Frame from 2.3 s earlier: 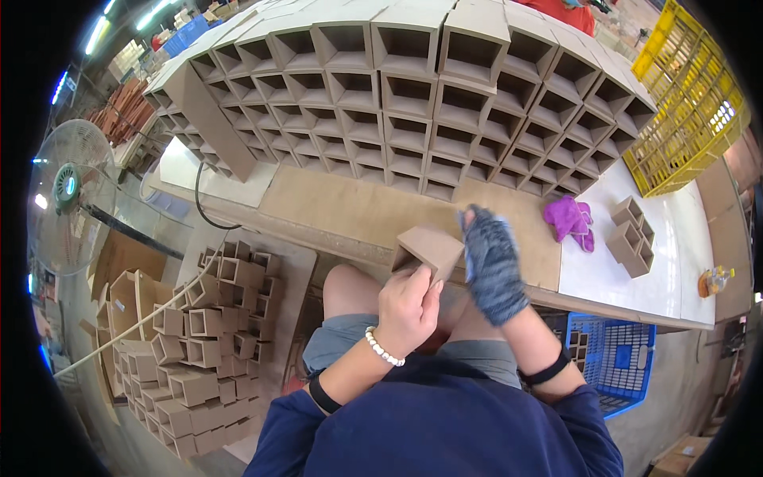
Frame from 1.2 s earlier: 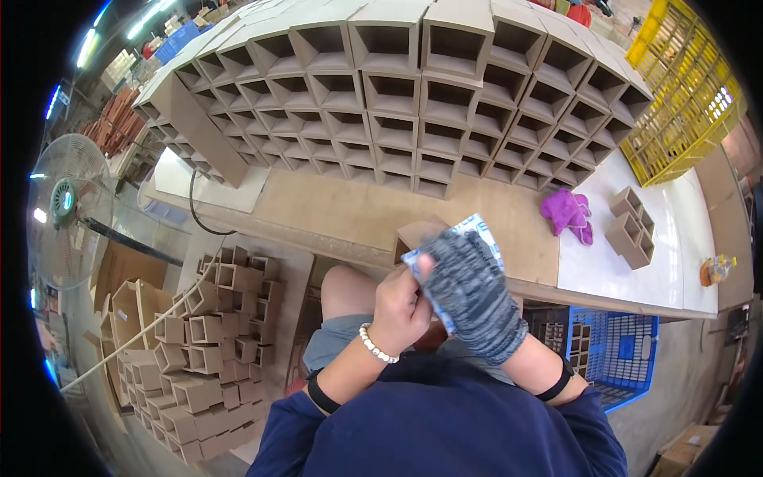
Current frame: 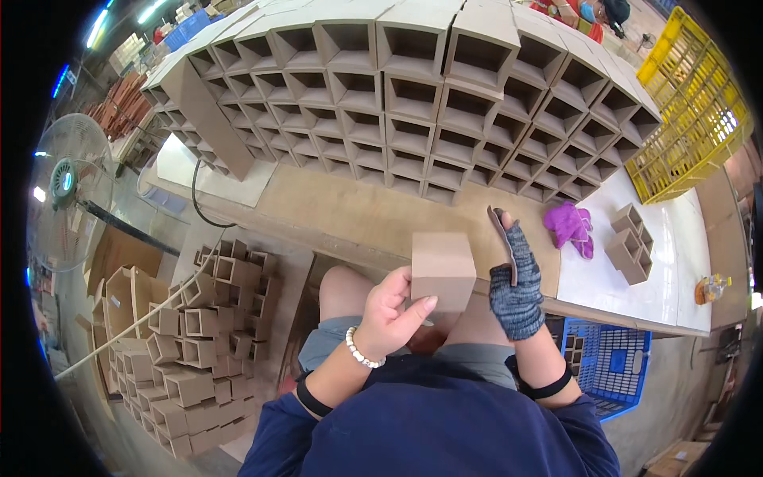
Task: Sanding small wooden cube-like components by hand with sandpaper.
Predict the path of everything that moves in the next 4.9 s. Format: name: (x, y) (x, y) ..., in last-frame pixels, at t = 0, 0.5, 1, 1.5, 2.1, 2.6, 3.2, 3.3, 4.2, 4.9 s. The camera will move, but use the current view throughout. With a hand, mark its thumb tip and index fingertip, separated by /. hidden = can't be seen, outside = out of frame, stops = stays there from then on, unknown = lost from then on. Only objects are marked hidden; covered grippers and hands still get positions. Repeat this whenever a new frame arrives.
small open wooden cube: (442, 271) (440, 291) (421, 289) (423, 287) (432, 299) (418, 281) (430, 283) (422, 278) (438, 260) (426, 245)
sandpaper sheet with blue-printed back: (503, 242) (489, 256) (455, 285) (461, 282) (518, 236) (462, 282) (521, 235) (523, 236) (507, 243) (496, 242)
left hand: (429, 300)/(432, 271) (410, 271)/(439, 269) (391, 267)/(414, 269) (402, 268)/(422, 273) (400, 267)/(428, 267) (395, 262)/(422, 264) (425, 314)/(430, 278) (421, 310)/(423, 277) (448, 292)/(443, 277) (442, 274)/(440, 263)
right hand: (502, 264)/(499, 218) (478, 272)/(475, 224) (446, 312)/(424, 294) (446, 301)/(429, 276) (505, 242)/(493, 217) (451, 317)/(430, 294) (532, 249)/(518, 210) (531, 250)/(521, 212) (509, 259)/(507, 219) (473, 252)/(472, 216)

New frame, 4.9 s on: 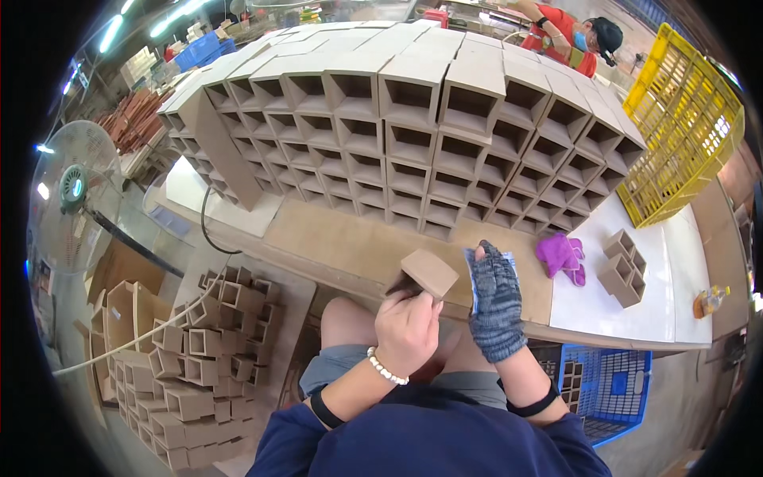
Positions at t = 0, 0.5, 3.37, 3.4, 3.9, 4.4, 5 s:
small open wooden cube: (423, 278) (428, 285) (646, 254) stops
small open wooden cube: hidden hidden hidden hidden (297, 316) (441, 279) (432, 283)
sandpaper sheet with blue-printed back: (486, 274) (502, 262) (529, 277) (528, 277) (529, 278) (535, 274) (460, 304)
left hand: (436, 305)/(434, 294) (427, 316)/(439, 305) (174, 332)/(174, 334) (174, 334)/(175, 337) (298, 320)/(297, 309) (445, 308)/(442, 293) (441, 316)/(443, 303)
right hand: (466, 284)/(464, 251) (505, 283)/(501, 248) (547, 270)/(534, 262) (548, 270)/(534, 263) (547, 280)/(532, 270) (526, 290)/(537, 263) (451, 304)/(443, 286)

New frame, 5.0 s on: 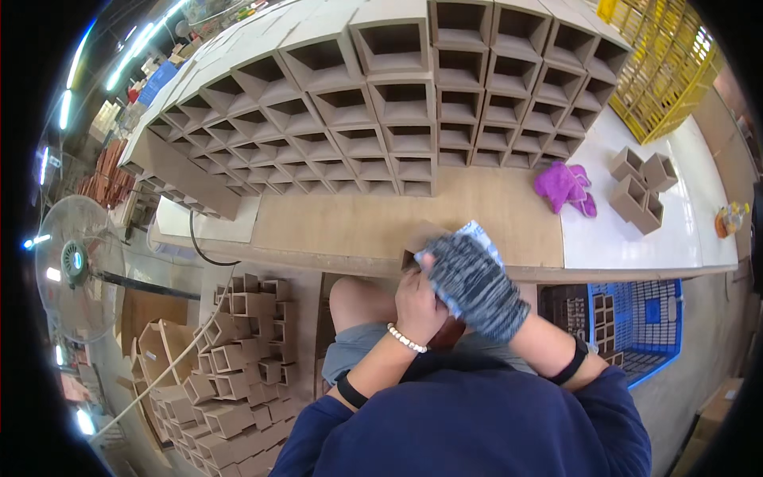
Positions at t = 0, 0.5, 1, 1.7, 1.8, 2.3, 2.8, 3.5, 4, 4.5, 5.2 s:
sandpaper sheet with blue-printed back: (460, 262) (509, 234) (455, 260) (467, 244) (485, 242) (479, 240) (473, 238) (474, 237) (476, 236) (456, 250) (452, 260)
left hand: (443, 279)/(441, 265) (440, 280)/(437, 274) (436, 278)/(427, 285) (440, 280)/(437, 257) (441, 276)/(439, 257) (437, 274)/(432, 273) (436, 275)/(436, 263) (435, 277)/(435, 267) (436, 279)/(437, 265) (437, 275)/(429, 249) (439, 281)/(432, 267)
right hand: (450, 264)/(437, 246) (482, 240)/(475, 221) (446, 262)/(435, 240) (456, 264)/(433, 244) (465, 254)/(452, 227) (463, 255)/(450, 230) (460, 249)/(451, 222) (463, 246)/(455, 222) (463, 256)/(452, 226) (459, 261)/(442, 231) (448, 266)/(431, 233)

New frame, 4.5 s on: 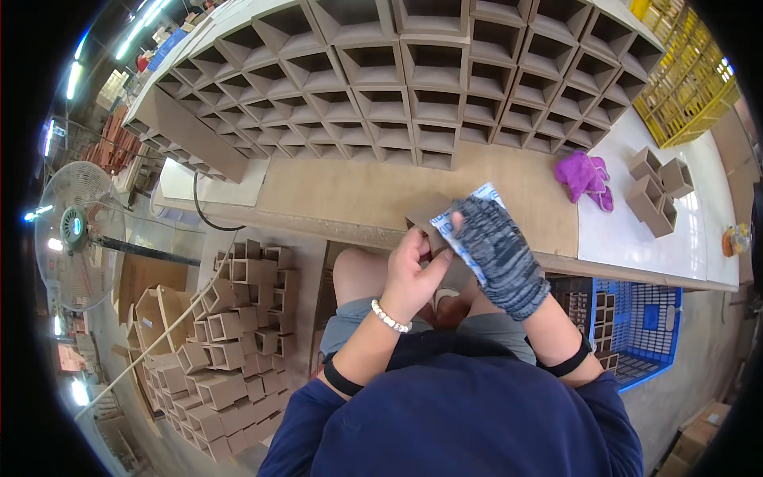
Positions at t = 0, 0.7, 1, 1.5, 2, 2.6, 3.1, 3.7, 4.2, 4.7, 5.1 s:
small open wooden cube: (430, 221) (430, 221) (432, 223) (450, 228) (437, 232) (456, 229) (431, 235) (438, 235) (430, 223) (445, 230) (442, 226)
sandpaper sheet with blue-printed back: (472, 228) (469, 238) (464, 244) (511, 216) (483, 237) (526, 217) (473, 235) (526, 204) (465, 231) (517, 215) (526, 210)
left hand: (450, 252)/(444, 224) (452, 259)/(446, 243) (455, 262)/(449, 248) (454, 262)/(451, 246) (453, 263)/(450, 251) (465, 257)/(459, 245) (454, 256)/(453, 235) (441, 244)/(439, 224) (449, 260)/(443, 238) (452, 265)/(449, 244) (448, 260)/(453, 242)
right hand: (474, 240)/(460, 206) (463, 244)/(449, 207) (456, 250)/(446, 221) (487, 218)/(478, 190) (481, 245)/(469, 219) (514, 224)/(502, 197) (479, 238)/(462, 212) (524, 218)/(511, 182) (457, 243)/(443, 210) (499, 223)/(485, 197) (512, 227)/(494, 199)

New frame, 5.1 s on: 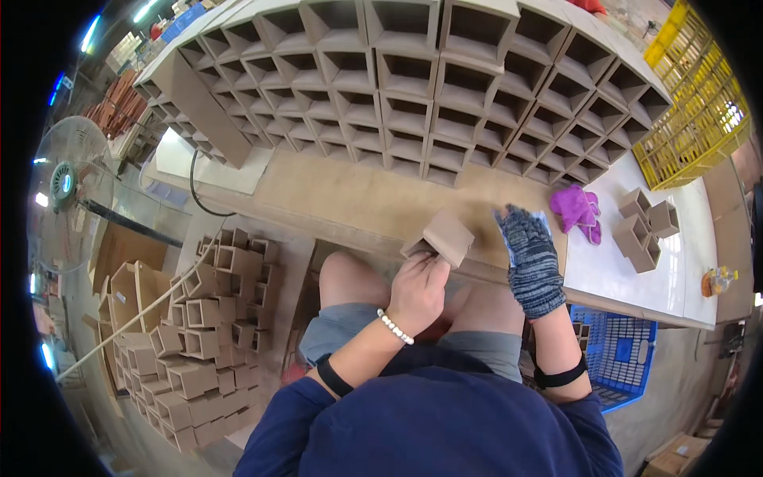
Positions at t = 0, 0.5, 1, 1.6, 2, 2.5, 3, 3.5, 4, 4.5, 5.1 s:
small open wooden cube: (439, 240) (422, 245) (428, 242) (420, 243) (418, 237) (436, 245) (420, 238) stops
sandpaper sheet with blue-printed back: (519, 234) (476, 241) (489, 248) (506, 235) (464, 257) (523, 221) (496, 258) (479, 246) (453, 267) (517, 231) (459, 250)
left hand: (440, 274)/(448, 256) (432, 275)/(438, 260) (444, 268)/(440, 260) (432, 278)/(436, 265) (433, 281)/(442, 269) (446, 275)/(444, 277) (431, 271)/(438, 264) (435, 269)/(422, 282) (432, 268)/(427, 274) (431, 266)/(415, 281) (437, 266)/(431, 273)
right hand: (504, 249)/(490, 220) (468, 245)/(457, 224) (482, 254)/(471, 231) (482, 245)/(479, 212) (451, 269)/(443, 228) (513, 221)/(503, 182) (468, 264)/(462, 219) (459, 257)/(448, 220) (436, 279)/(423, 244) (513, 242)/(499, 194) (447, 258)/(436, 226)

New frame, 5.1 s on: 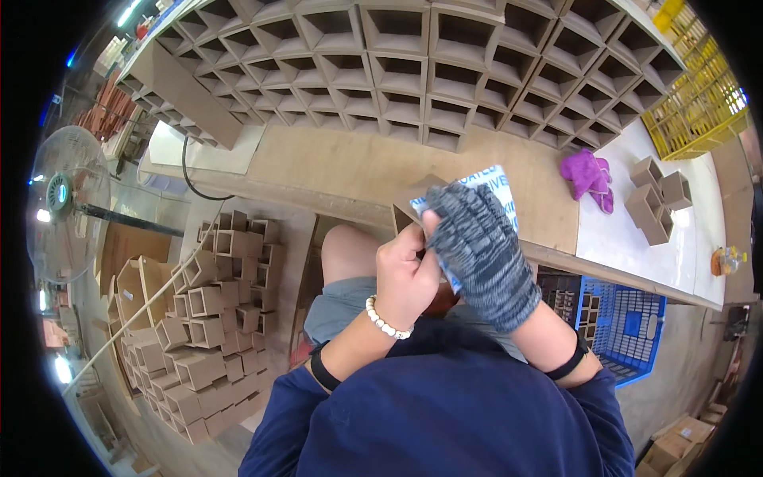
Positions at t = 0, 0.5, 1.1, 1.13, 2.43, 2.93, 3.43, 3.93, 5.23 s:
small open wooden cube: (417, 205) (430, 215) (424, 199) (425, 200) (432, 190) (437, 204) (444, 209) (436, 205) (429, 211)
sandpaper sheet with blue-printed back: (466, 218) (494, 203) (468, 224) (464, 224) (462, 224) (503, 192) (509, 196) (481, 218) (518, 208)
left hand: (442, 236)/(437, 243) (444, 239)/(438, 247) (448, 236)/(440, 240) (449, 233)/(441, 236) (448, 237)/(437, 241) (450, 242)/(451, 235) (456, 242)/(452, 235) (455, 252)/(446, 258) (435, 250)/(431, 252)
right hand: (454, 227)/(440, 192) (469, 226)/(457, 190) (468, 224)/(460, 191) (460, 229)/(450, 198) (457, 233)/(444, 192) (480, 208)/(476, 173) (493, 215)/(493, 171) (472, 233)/(457, 198) (504, 217)/(495, 187)

